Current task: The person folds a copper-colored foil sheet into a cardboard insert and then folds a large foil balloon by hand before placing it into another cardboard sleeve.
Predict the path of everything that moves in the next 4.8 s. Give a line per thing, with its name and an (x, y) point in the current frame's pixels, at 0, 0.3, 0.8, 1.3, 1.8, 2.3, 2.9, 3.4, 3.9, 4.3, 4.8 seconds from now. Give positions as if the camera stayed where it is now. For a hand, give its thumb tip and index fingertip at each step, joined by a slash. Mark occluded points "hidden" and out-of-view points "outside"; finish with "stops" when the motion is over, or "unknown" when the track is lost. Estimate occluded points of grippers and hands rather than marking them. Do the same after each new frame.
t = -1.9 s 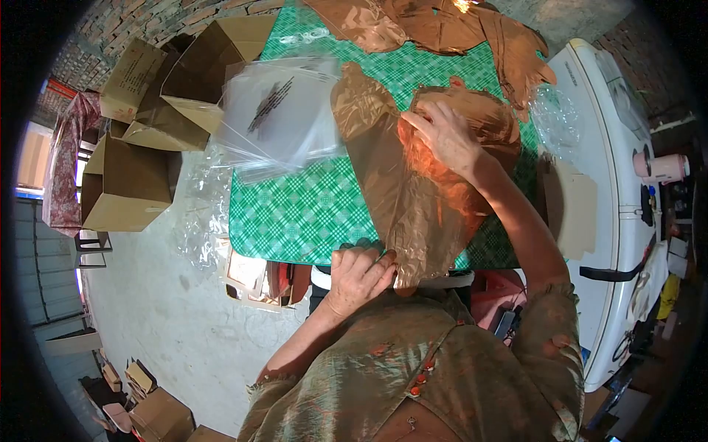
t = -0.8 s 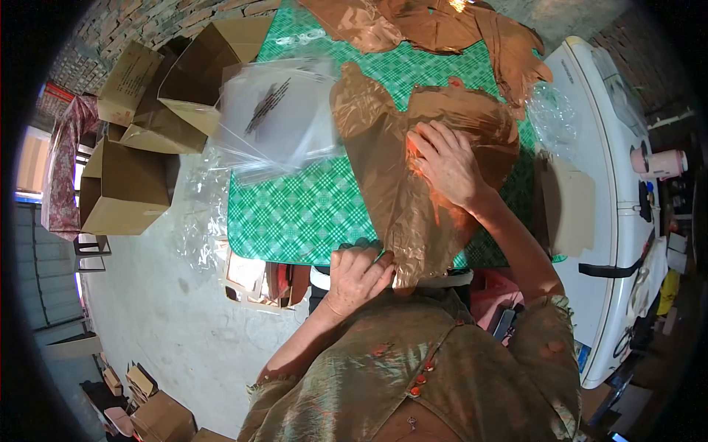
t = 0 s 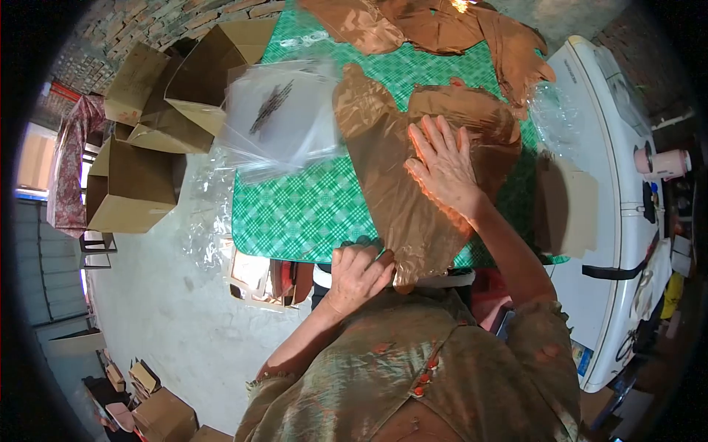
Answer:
copper foil balloon: (427, 182) (424, 183) (426, 181) (429, 178) (440, 178) (431, 176) (440, 176) (448, 176) stops
left hand: (388, 267)/(390, 256) (392, 263)/(386, 251) (359, 175)/(335, 159) (366, 160)/(364, 163) (407, 138)/(405, 137) (361, 134)/(361, 133) (390, 138)/(390, 133) (401, 134)/(409, 116) (416, 142)/(417, 119) (416, 143)/(417, 123) (422, 150)/(416, 124)

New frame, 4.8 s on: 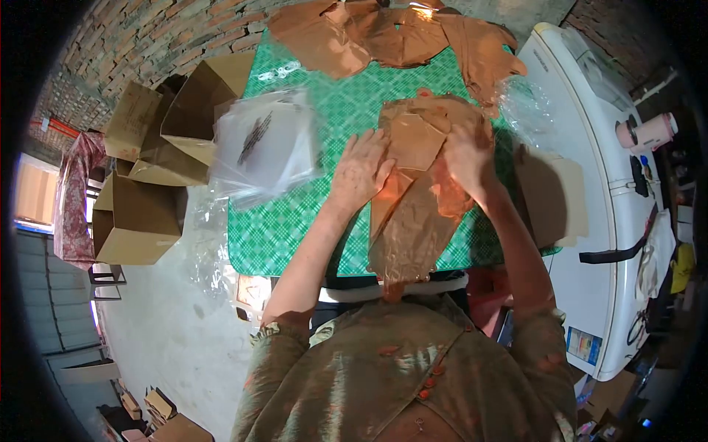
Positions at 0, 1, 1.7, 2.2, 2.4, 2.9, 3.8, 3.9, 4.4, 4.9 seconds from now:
left hand: (392, 162)/(384, 139) (395, 184)/(392, 152) (419, 184)/(409, 142) (423, 191)/(410, 150) (422, 191)/(412, 153) (423, 192)/(413, 154) (418, 193)/(410, 156) (423, 192)/(413, 154) (416, 193)/(409, 159) (408, 199)/(407, 157)
right hand: (449, 156)/(449, 147) (403, 155)/(401, 126) (409, 154)/(402, 126) (402, 135)/(397, 114) (393, 140)/(384, 118) (464, 118)/(481, 115) (443, 87)/(446, 82) (453, 103)/(460, 89) (448, 173)/(448, 149) (428, 183)/(437, 151)

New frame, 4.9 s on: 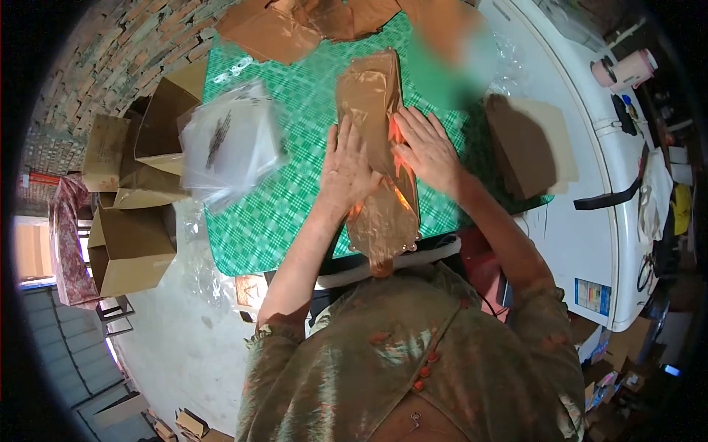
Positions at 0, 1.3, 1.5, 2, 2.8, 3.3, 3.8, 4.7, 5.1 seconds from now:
left hand: (379, 169)/(370, 126) (373, 154)/(364, 122) (374, 152)/(364, 116) (383, 133)/(369, 94) (394, 140)/(389, 108) (398, 146)/(390, 115) unknown
right hand: (397, 149)/(400, 115) (388, 149)/(383, 117) (388, 149)/(381, 119) (387, 150)/(383, 120) (398, 135)/(400, 104) (395, 117)/(397, 95) (394, 96)/(394, 77) (385, 83)/(385, 59) (380, 87)/(377, 67)

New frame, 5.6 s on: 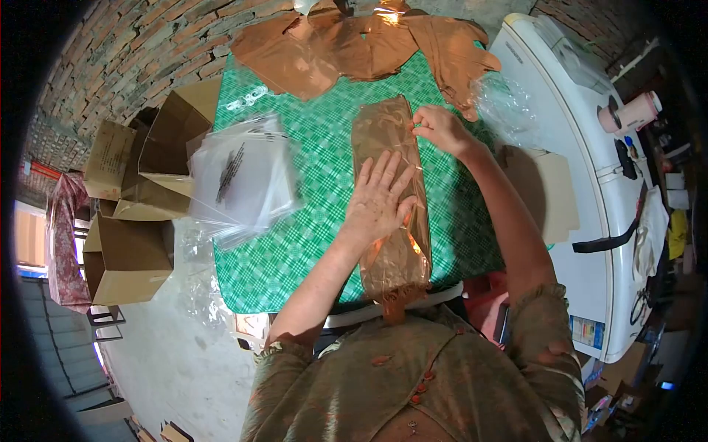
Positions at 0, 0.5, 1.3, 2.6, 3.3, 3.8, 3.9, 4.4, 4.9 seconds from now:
right hand: (413, 131)/(420, 122) (407, 120)/(414, 115) (408, 96)/(414, 96) (413, 256)/(422, 207) (420, 232)/(412, 202) (398, 149)/(390, 135) (394, 132)/(391, 115) (435, 225)/(439, 205) (423, 209)/(423, 219)

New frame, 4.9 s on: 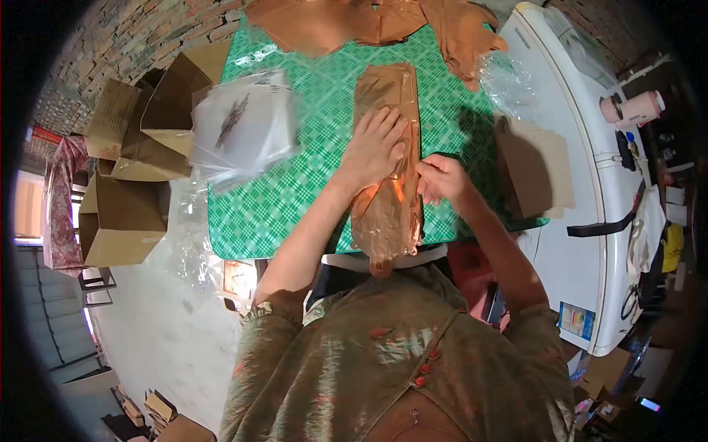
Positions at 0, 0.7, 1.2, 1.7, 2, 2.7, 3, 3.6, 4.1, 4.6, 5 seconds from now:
copper foil balloon: (387, 161) (388, 160) (388, 161) (387, 158) (387, 156) (388, 155) (390, 178) (387, 187) (391, 165) (391, 125) (388, 123)
left hand: (404, 145)/(404, 118) (400, 143)/(403, 116) (396, 147)/(402, 117) (396, 146)/(400, 118) (395, 145)/(402, 116) (341, 157)/(371, 130) (351, 205)/(374, 170) (362, 209)/(388, 182) (374, 177)/(382, 157) (364, 145)/(365, 137) (349, 164)/(344, 148)
right hand: (419, 163)/(418, 175) (419, 161)/(422, 150) (417, 167)/(422, 152) (419, 169)/(410, 154) (415, 167)/(407, 155) (414, 161)/(407, 150) (416, 180)/(407, 167) (414, 199)/(400, 184) (410, 180)/(400, 164) (406, 145)/(397, 146) (403, 148)/(398, 149)

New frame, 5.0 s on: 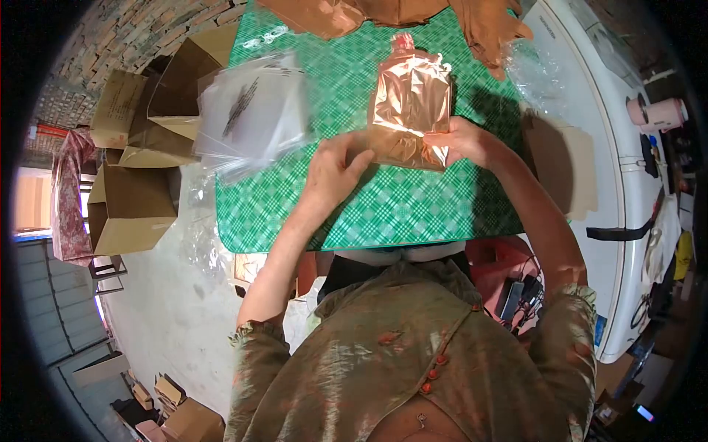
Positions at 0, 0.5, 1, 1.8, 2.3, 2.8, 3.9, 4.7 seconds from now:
copper foil balloon: (410, 110) (402, 115) (395, 123) stops
left hand: (367, 154)/(362, 136) (374, 162)/(362, 167) (376, 169)/(365, 166) (412, 174)/(410, 130) (412, 174)/(413, 129) (411, 176)/(414, 132) (411, 172)/(414, 131) (425, 164)/(431, 124)
right hand: (426, 138)/(420, 138) (419, 141)/(418, 143) (413, 140)/(411, 137) (415, 133)/(409, 126) (441, 127)/(447, 110) (419, 100)/(416, 104) (436, 161)/(447, 155) (441, 160)/(448, 161)

